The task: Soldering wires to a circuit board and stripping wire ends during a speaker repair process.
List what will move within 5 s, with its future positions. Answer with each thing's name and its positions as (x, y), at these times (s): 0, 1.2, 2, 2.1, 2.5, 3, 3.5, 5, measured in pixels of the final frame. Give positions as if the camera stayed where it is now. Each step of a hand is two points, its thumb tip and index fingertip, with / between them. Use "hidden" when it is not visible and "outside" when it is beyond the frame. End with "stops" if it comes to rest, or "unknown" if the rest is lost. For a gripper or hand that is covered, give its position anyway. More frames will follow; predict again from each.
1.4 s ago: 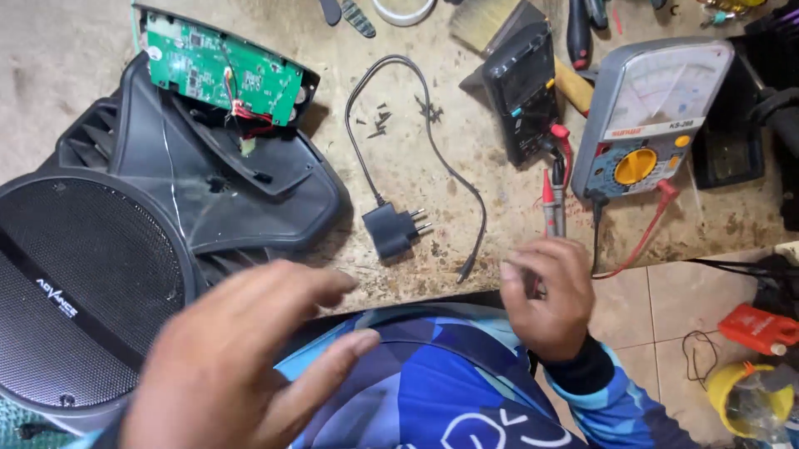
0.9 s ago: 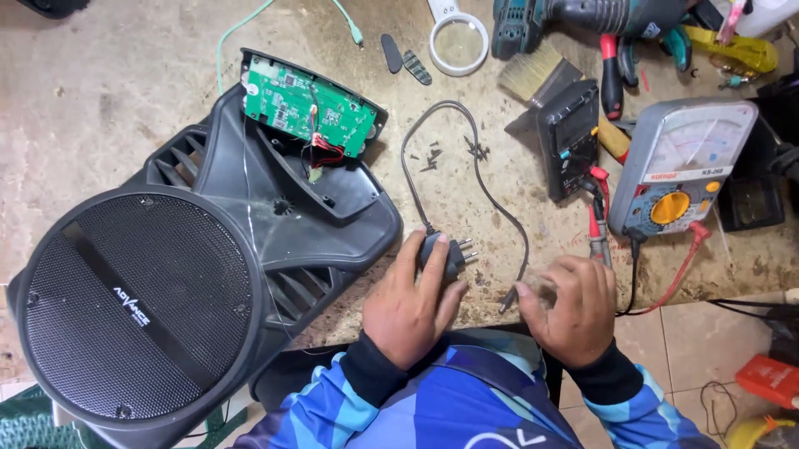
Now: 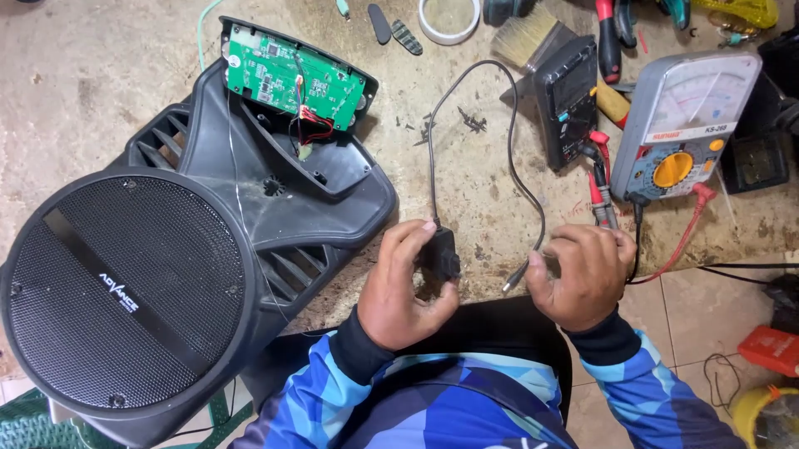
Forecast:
black power adapter with cable: (441, 254) (434, 262) (437, 264) (436, 265) (427, 261) (424, 261) (417, 259) (439, 269)
left hand: (448, 281)/(431, 223) (449, 291)/(425, 246) (448, 294)/(430, 247) (446, 295)/(426, 247) (437, 292)/(409, 243) (433, 291)/(412, 241) (400, 288)/(409, 238) (437, 301)/(439, 249)
right hand: (533, 255)/(549, 253) (529, 252)/(549, 253) (532, 251)/(540, 248) (530, 250)/(539, 247) (530, 244)/(540, 241) (538, 238)/(540, 235) (538, 240)/(539, 235) (543, 239)/(546, 236)

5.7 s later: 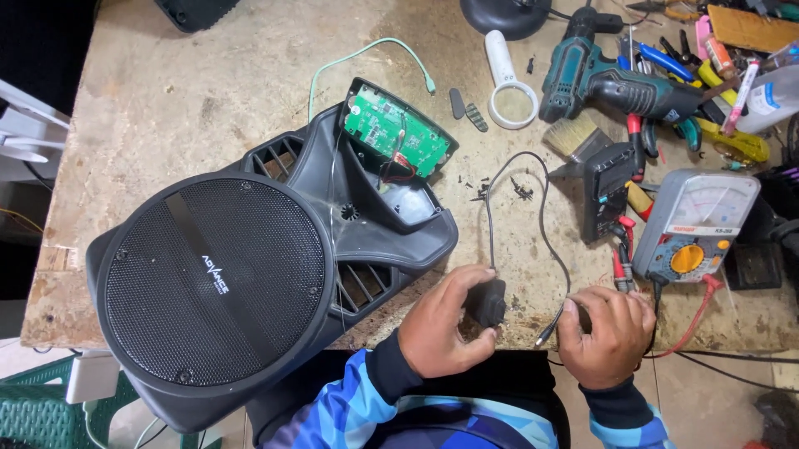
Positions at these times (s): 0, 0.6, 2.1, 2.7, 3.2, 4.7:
left hand: (492, 332)/(491, 276) (494, 331)/(487, 272) (498, 323)/(509, 278) (498, 324)/(511, 278) (500, 327)/(513, 282) (493, 322)/(500, 287)
right hand: (570, 300)/(573, 298) (571, 302)/(574, 300) (584, 295)/(581, 293) (545, 353)/(541, 324) (599, 334)/(609, 326) (580, 299)/(580, 293)

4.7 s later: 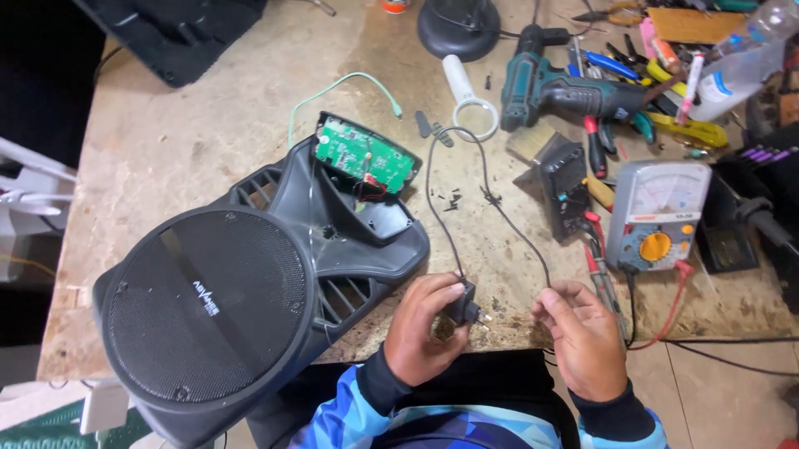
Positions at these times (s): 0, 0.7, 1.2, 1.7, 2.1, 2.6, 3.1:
black power adapter with cable: (461, 304) (465, 304) (468, 362) (482, 369) (522, 352) (462, 310) (450, 310)
left hand: (463, 323)/(460, 287) (464, 319)/(472, 286) (457, 368)/(473, 361) (448, 361)/(451, 341) (497, 346)/(499, 332) (454, 314)/(457, 316) (448, 311)/(450, 312)
right hand: (551, 296)/(552, 290) (531, 277)/(528, 273) outside (606, 375)/(591, 366) (555, 332)/(569, 341) (721, 89)/(723, 90) (624, 130)/(639, 109)

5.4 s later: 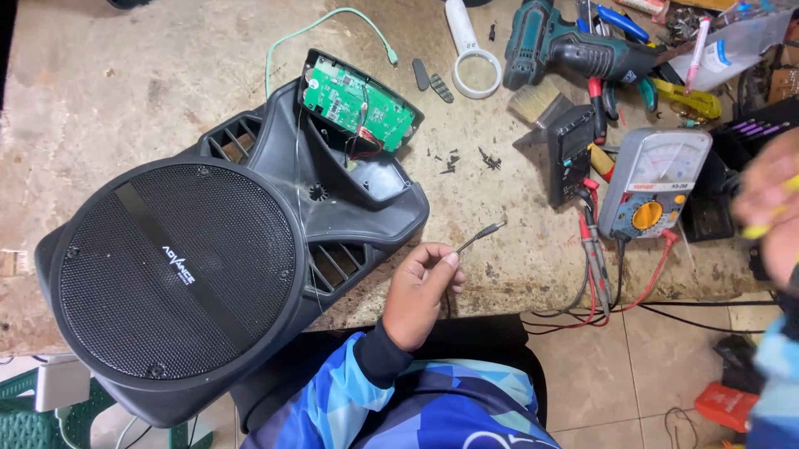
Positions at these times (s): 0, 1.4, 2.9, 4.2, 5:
black power adapter with cable: (457, 252) (488, 268) hidden (482, 316) (481, 316)
yellow-handled wire stripper: hidden (524, 290) (575, 269) (559, 351) (553, 349)
small black cable plug: (487, 231) (516, 238) (479, 231) stops
left hand: (454, 258)/(456, 259) (489, 272)/(477, 265) (464, 293)/(475, 285) (500, 325)/(501, 319) (498, 327)/(502, 317)

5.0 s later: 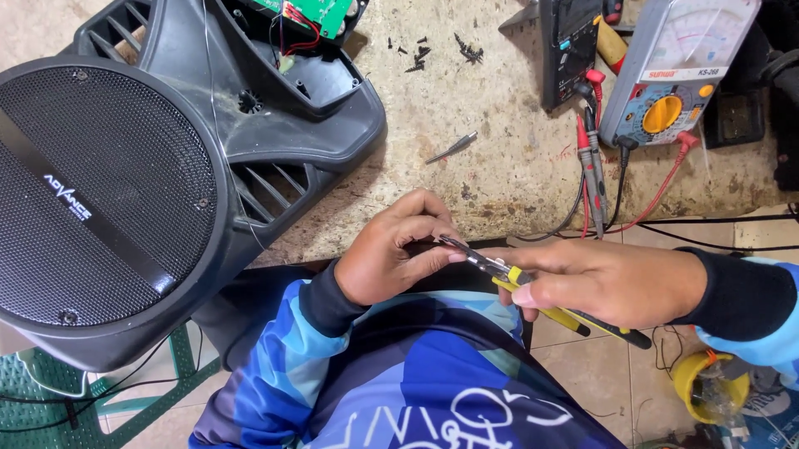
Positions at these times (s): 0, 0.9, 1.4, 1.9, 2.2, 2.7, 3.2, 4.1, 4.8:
black power adapter with cable: (439, 244) (434, 244) (441, 249) (419, 230) (438, 242) (426, 239) (421, 238) (432, 230) (434, 221)
yellow-handled wire stripper: (518, 279) (516, 280) (524, 281) (504, 157) (508, 151) stops
left hand: (459, 257)/(465, 245) (458, 259)/(460, 224) (451, 262)/(445, 240) (423, 242)/(424, 221) (443, 257)/(439, 225) (445, 258)/(426, 233) (429, 246)/(413, 232) (428, 237)/(426, 228) (427, 222)/(434, 223)
right hand: (517, 295)/(462, 265) (514, 296)/(457, 256) (527, 304)/(474, 249) (488, 195)/(504, 145) (450, 247)/(440, 238) (434, 236)/(430, 235) (435, 235)/(423, 238) (437, 229)/(433, 231) (444, 223)/(444, 222)

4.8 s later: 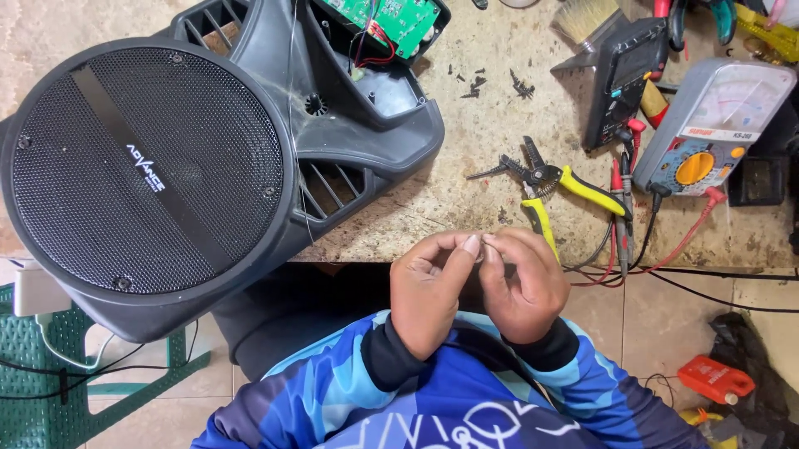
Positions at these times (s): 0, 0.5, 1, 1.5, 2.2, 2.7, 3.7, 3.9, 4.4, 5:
right hand: (491, 242)/(491, 242) (488, 236)/(489, 236) (494, 233)/(492, 234) (501, 238)/(498, 236) (513, 245)/(504, 244) (518, 244)/(506, 243) (502, 247)/(488, 240) (500, 248)/(486, 240) (496, 247)/(485, 243) (491, 249)/(482, 243)

